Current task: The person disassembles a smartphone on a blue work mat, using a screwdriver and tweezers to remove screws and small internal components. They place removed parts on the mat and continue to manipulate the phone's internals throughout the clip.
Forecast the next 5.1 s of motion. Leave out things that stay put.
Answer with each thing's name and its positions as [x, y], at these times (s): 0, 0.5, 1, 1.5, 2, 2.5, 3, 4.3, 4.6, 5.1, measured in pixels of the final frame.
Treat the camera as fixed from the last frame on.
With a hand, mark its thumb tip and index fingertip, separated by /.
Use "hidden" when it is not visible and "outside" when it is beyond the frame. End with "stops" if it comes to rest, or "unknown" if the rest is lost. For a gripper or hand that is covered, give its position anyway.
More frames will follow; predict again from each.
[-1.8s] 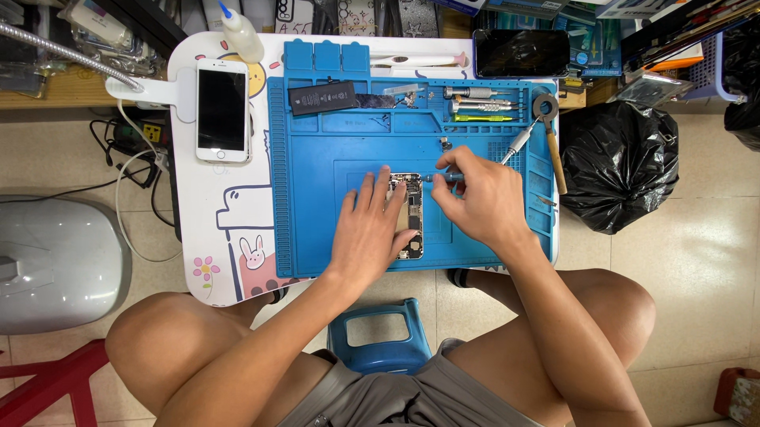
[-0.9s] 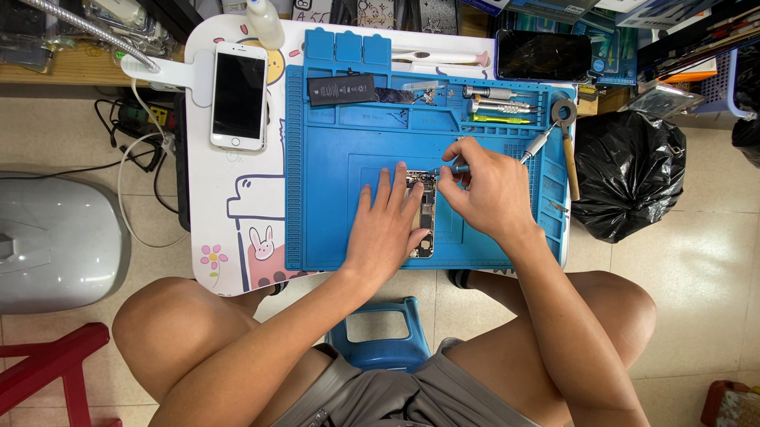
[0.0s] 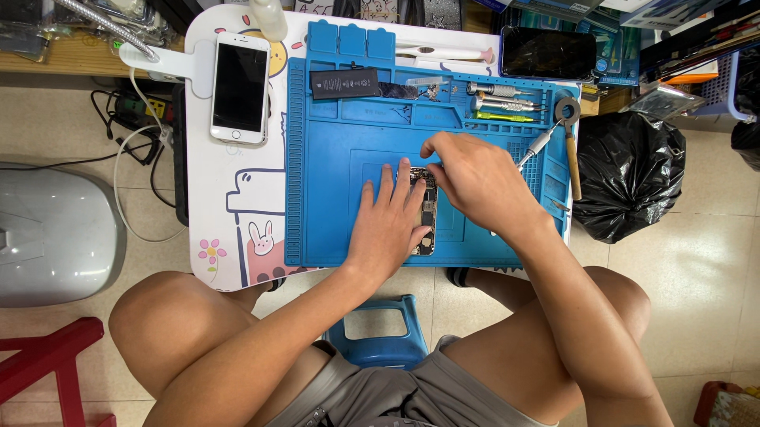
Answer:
blue precision screwdriver: [455, 166] [449, 165] [443, 164] [446, 162] [450, 162] [456, 160] [456, 160] [457, 157] [477, 143] [475, 155]
left hand: [429, 228]/[422, 183] [430, 229]/[420, 184] [430, 230]/[420, 184] [429, 229]/[421, 184] [429, 229]/[421, 184] [429, 230]/[421, 184] [430, 229]/[421, 184] [430, 229]/[421, 183] [436, 219]/[421, 176] [443, 184]/[423, 147]
right hand: [434, 164]/[429, 155] [427, 153]/[436, 142] [430, 160]/[430, 146] [433, 164]/[436, 148] [431, 167]/[437, 147] [444, 168]/[443, 149] [442, 167]/[443, 150] [444, 161]/[445, 145] [473, 136]/[481, 131] [476, 145]/[474, 147]

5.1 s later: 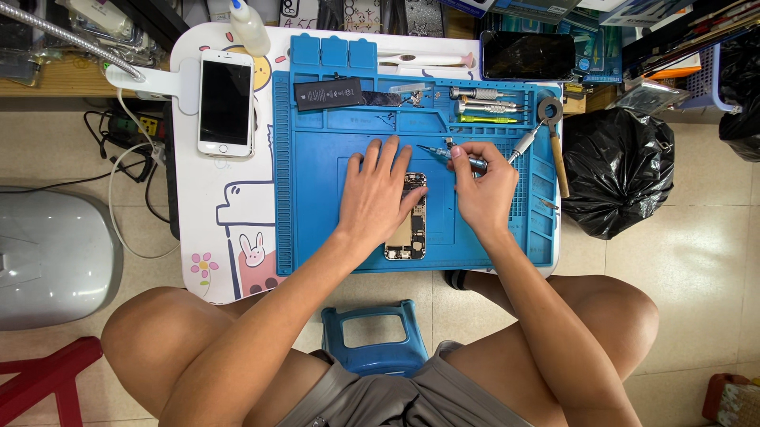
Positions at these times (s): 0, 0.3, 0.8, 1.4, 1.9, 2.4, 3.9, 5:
blue precision screwdriver: [457, 158] [459, 156] [458, 154] [459, 155] [459, 155] [460, 153] [558, 153] [542, 156]
curved metal tweezers: [480, 209] [480, 209] [480, 209] [480, 209] [480, 209] [480, 209] [480, 209] [475, 192]
left hand: [428, 188]/[407, 153] [428, 189]/[411, 150] [429, 186]/[415, 145] [429, 187]/[415, 145] [429, 186]/[416, 144] [430, 186]/[416, 145] [410, 228]/[402, 183] [407, 228]/[396, 182]
right hand: [458, 148]/[456, 150] [458, 146]/[456, 148] [453, 147]/[454, 148] [455, 149]/[455, 147] [454, 148]/[454, 147] [459, 149]/[459, 149] [554, 156]/[559, 149] [468, 189]/[474, 187]

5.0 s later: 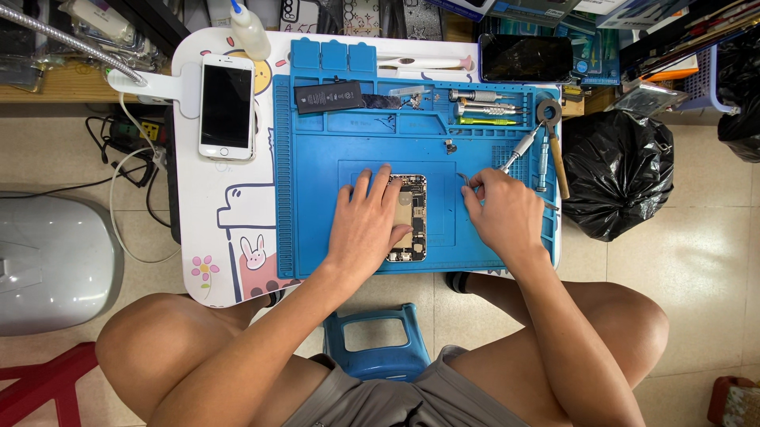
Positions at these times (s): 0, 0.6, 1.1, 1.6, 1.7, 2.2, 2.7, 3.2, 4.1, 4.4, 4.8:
slim silver screwdriver: [486, 111] [486, 111] [478, 112] [474, 102] [483, 94] [475, 145] [457, 171] [443, 175] [436, 175] [434, 175] [425, 178]
left hand: [408, 230]/[397, 184] [408, 230]/[397, 186] [408, 230]/[389, 183] [411, 226]/[391, 177] [408, 227]/[397, 179] [405, 230]/[403, 190] [407, 230]/[404, 190] [422, 252]/[402, 189] stops
right hand: [469, 190]/[475, 188] [530, 148]/[523, 142] [464, 116]/[464, 103] [461, 108]/[469, 94] [474, 96]/[487, 84] [477, 139]/[483, 118] [440, 171]/[457, 155] [423, 172]/[439, 165] [420, 172]/[433, 163] [417, 175]/[430, 166] [411, 174]/[421, 174]

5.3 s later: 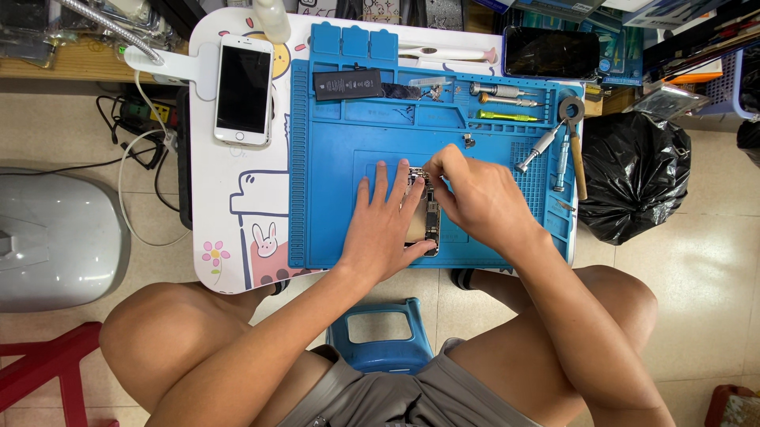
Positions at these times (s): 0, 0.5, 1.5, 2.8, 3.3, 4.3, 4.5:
slim silver screwdriver: [446, 168] [447, 164] [453, 169] [471, 153] [495, 151] [500, 147] [526, 137]
left hand: [434, 246]/[420, 181] [434, 246]/[420, 181] [436, 246]/[422, 180] [436, 248]/[420, 182] [448, 212]/[428, 166] [454, 209]/[435, 155] [454, 211]/[435, 155]
right hand: [433, 180]/[439, 178] [433, 170]/[448, 161] [439, 170]/[447, 163] [459, 153]/[476, 143] [495, 146]/[518, 141] [501, 138]/[524, 136] [527, 127]/[551, 124]

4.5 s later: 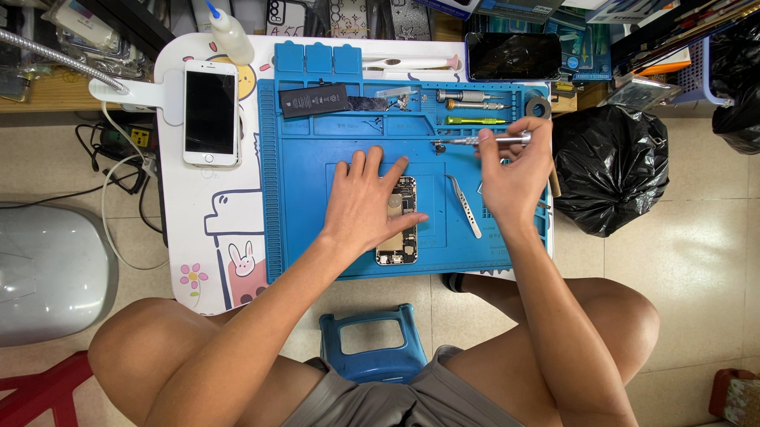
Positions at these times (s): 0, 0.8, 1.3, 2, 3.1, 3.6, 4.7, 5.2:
slim silver screwdriver: [488, 140] [554, 109] [557, 102] [480, 113] [469, 112] stops
silver screwdriver with dark cap: [510, 143] [510, 143] [510, 143] hidden [508, 150] [507, 156] [451, 168] [428, 166]
left hand: [424, 218]/[402, 163] [425, 220]/[404, 166] [431, 225]/[405, 159] [419, 221]/[395, 163] [392, 243]/[377, 192] stops
right hand: [486, 130]/[508, 126] [550, 102]/[577, 96] [547, 99]/[572, 88] [481, 117]/[479, 108] [508, 167]/[505, 157] [497, 161]/[501, 155] [445, 169]/[444, 164] [414, 169]/[424, 152]

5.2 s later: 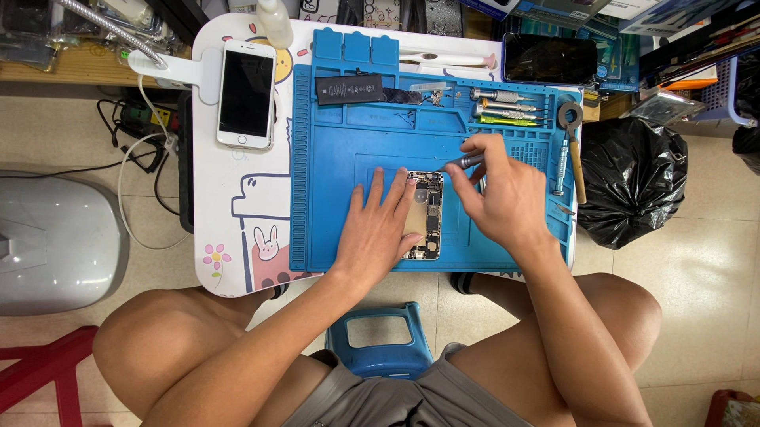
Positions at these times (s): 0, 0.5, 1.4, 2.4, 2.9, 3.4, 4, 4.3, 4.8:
silver screwdriver with dark cap: [467, 163] [465, 149] [432, 160] [429, 161] [423, 168] [417, 167] stops
right hand: [452, 165]/[465, 148] [451, 152]/[466, 134] [423, 164]/[427, 148] [422, 164]/[425, 149] [415, 166]/[423, 162] [416, 170]/[414, 167] [415, 158]/[416, 146] [411, 160]/[416, 149] [410, 166]/[415, 148]

